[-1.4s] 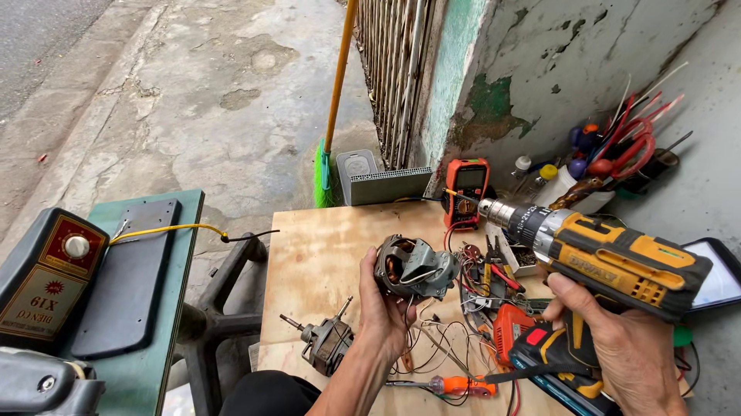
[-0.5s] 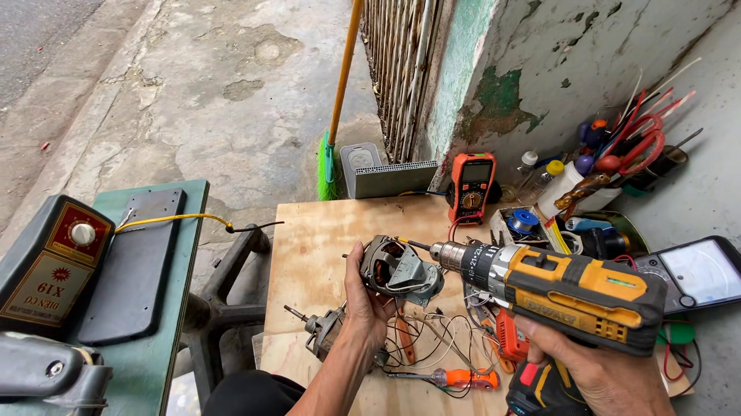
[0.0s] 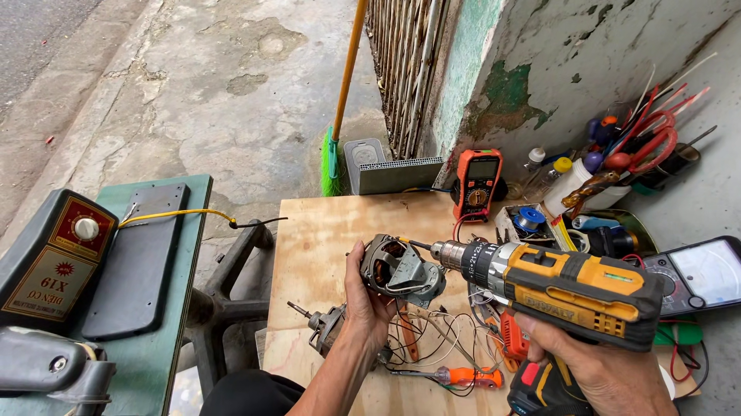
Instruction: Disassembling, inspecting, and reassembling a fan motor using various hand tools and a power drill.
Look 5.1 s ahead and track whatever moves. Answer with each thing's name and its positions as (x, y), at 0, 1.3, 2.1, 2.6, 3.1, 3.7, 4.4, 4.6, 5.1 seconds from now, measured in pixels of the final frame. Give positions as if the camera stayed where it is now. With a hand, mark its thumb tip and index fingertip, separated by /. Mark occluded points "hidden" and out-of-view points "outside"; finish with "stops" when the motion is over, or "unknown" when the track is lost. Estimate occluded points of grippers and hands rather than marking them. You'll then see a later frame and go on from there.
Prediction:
yellow and black cordless drill: (562, 298) (554, 295) (570, 311) (574, 310) (577, 310) (577, 312) (610, 323) (575, 331) (576, 341)
grey fan motor with metal bracket and wires: (401, 270) (404, 274) (414, 279) (417, 279) (418, 280) (419, 280) (414, 293) (410, 275) (393, 261)
left hand: (359, 247)/(388, 254) (365, 248)/(396, 251) (384, 251)/(400, 258) (385, 253)/(403, 259) (388, 254)/(406, 260) (389, 254)/(412, 260) (392, 262)/(405, 277) (386, 249)/(405, 260) (362, 240)/(385, 256)
right hand: (525, 321)/(529, 352) (519, 314)/(519, 321) (535, 335)/(532, 317) (532, 322)/(543, 347) (532, 326)/(564, 369) (530, 329)/(568, 376) (594, 401)/(550, 364) (539, 370)/(531, 351) (530, 372)/(530, 380)

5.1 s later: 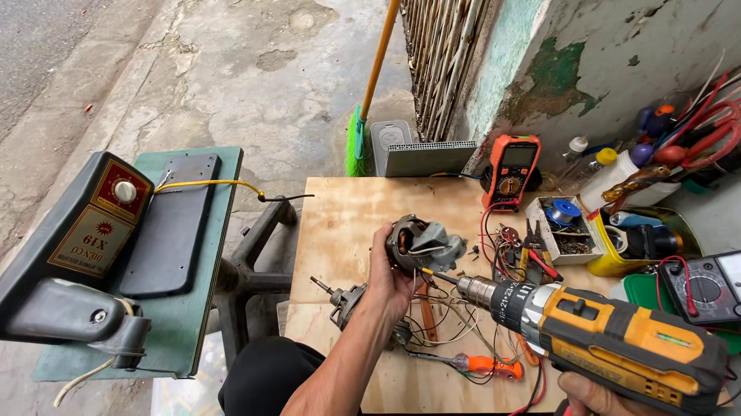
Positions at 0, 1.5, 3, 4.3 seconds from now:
yellow and black cordless drill: (614, 341) (555, 287) (516, 297) (514, 313)
grey fan motor with metal bracket and wires: (423, 245) (413, 233) (403, 239) (408, 243)
left hand: (392, 221)/(414, 240) (378, 215)/(402, 221) (368, 219)/(391, 222) (373, 221)/(393, 228)
right hand: (560, 368)/(559, 376) (528, 321)/(511, 280) (487, 336)/(470, 287) (487, 349)/(476, 289)

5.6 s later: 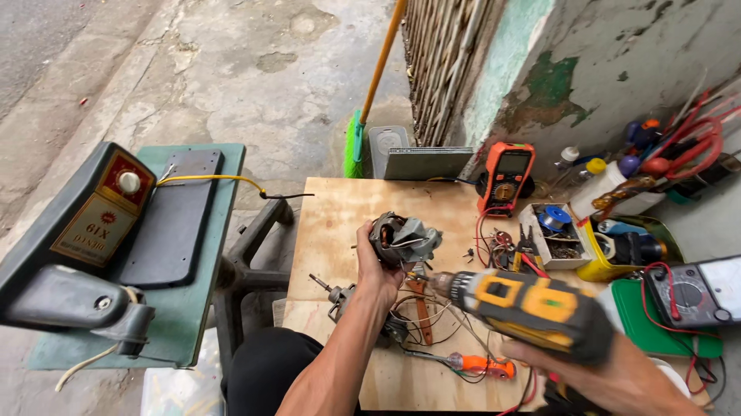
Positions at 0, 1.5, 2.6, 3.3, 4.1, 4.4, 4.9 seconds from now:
yellow and black cordless drill: (533, 314) (548, 295) (536, 307) (537, 305) (541, 304) (539, 309) (539, 310)
grey fan motor with metal bracket and wires: (403, 240) (414, 247) (412, 249) (418, 251) stops
left hand: (367, 221)/(394, 221) (387, 223)/(415, 232) (384, 225)/(411, 235) (389, 228)/(409, 238) (393, 226)/(411, 237) stops
right hand: (504, 350)/(491, 297) (517, 322)/(510, 315) (504, 339)/(504, 290) (496, 335)/(498, 286) (501, 330)/(502, 292) (499, 334)/(501, 289) (504, 337)/(503, 293)

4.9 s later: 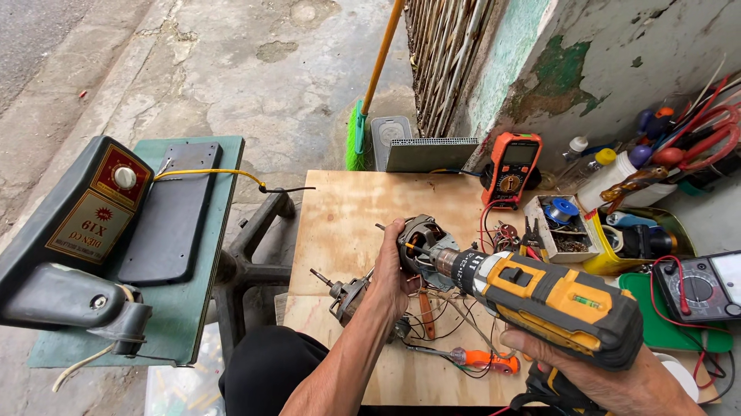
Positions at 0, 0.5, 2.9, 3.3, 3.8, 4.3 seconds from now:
yellow and black cordless drill: (549, 306) (545, 308) (553, 333) (515, 348) (509, 345) (506, 343)
grey fan motor with metal bracket and wires: (426, 247) (427, 248) (394, 231) stops
left hand: (400, 221)/(417, 235) (402, 222)/(419, 239) (364, 212)/(402, 209) (365, 214)/(395, 199) (362, 212)/(392, 206) (362, 216)/(389, 206)
right hand: (512, 334)/(511, 288) (509, 341)/(501, 292) outside/(533, 335) (512, 362)/(518, 288) (502, 371)/(506, 295) (496, 344)/(496, 278)

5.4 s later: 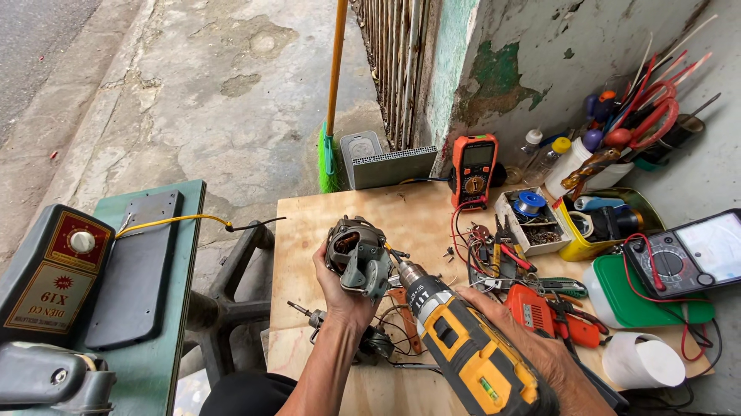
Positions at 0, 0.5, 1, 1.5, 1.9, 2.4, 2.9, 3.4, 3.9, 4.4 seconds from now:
yellow and black cordless drill: (475, 349) (472, 348) (466, 357) (503, 307) (447, 246) (447, 251) (449, 262) (413, 279) stops
grey fan motor with metal bracket and wires: (358, 254) (362, 254) (363, 255) (359, 256) (347, 264) (350, 266) (368, 263) (405, 258) (410, 258) (420, 250)
left hand: (328, 241)/(354, 228) (329, 239)/(354, 229) (331, 239)/(357, 233) (336, 249)/(357, 235) (358, 252)/(376, 239) (360, 251)/(381, 243) (345, 255)/(390, 242) (361, 245)/(398, 244) (367, 245)/(405, 248) (378, 242)/(406, 245)
right hand: (470, 369)/(465, 284) (474, 362)/(464, 282) (468, 392)/(454, 300) (517, 276)/(484, 263) (447, 257)/(442, 253) (448, 255)/(447, 253) (455, 264)/(455, 264) (424, 290)/(432, 238) (430, 277)/(436, 238) (444, 250)/(449, 239)

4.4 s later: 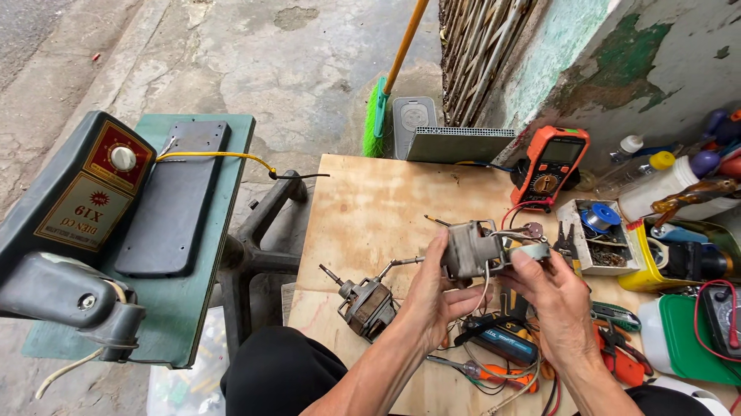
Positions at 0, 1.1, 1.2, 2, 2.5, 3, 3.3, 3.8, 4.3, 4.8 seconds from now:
grey fan motor with metal bracket and wires: (484, 250) (494, 263) (495, 263) (491, 262) (489, 262) (483, 260) (481, 259) (484, 261) (481, 262) (492, 253)
left hand: (442, 232)/(466, 239) (468, 243)/(464, 280) (467, 243)/(458, 273) (460, 246)/(457, 272) (448, 253)/(449, 271) (442, 254)/(445, 270) (442, 254)/(444, 271) (445, 254)/(447, 271) (440, 258)/(443, 270) (466, 259)/(474, 271)
right hand: (516, 257)/(516, 244) (536, 253)/(529, 275) (537, 253)/(528, 280) (536, 253)/(522, 314) (557, 251)/(533, 307) (527, 267)/(518, 296) (526, 267)/(518, 290) (534, 264)/(520, 284) (538, 272)/(522, 291) (559, 255)/(525, 262)

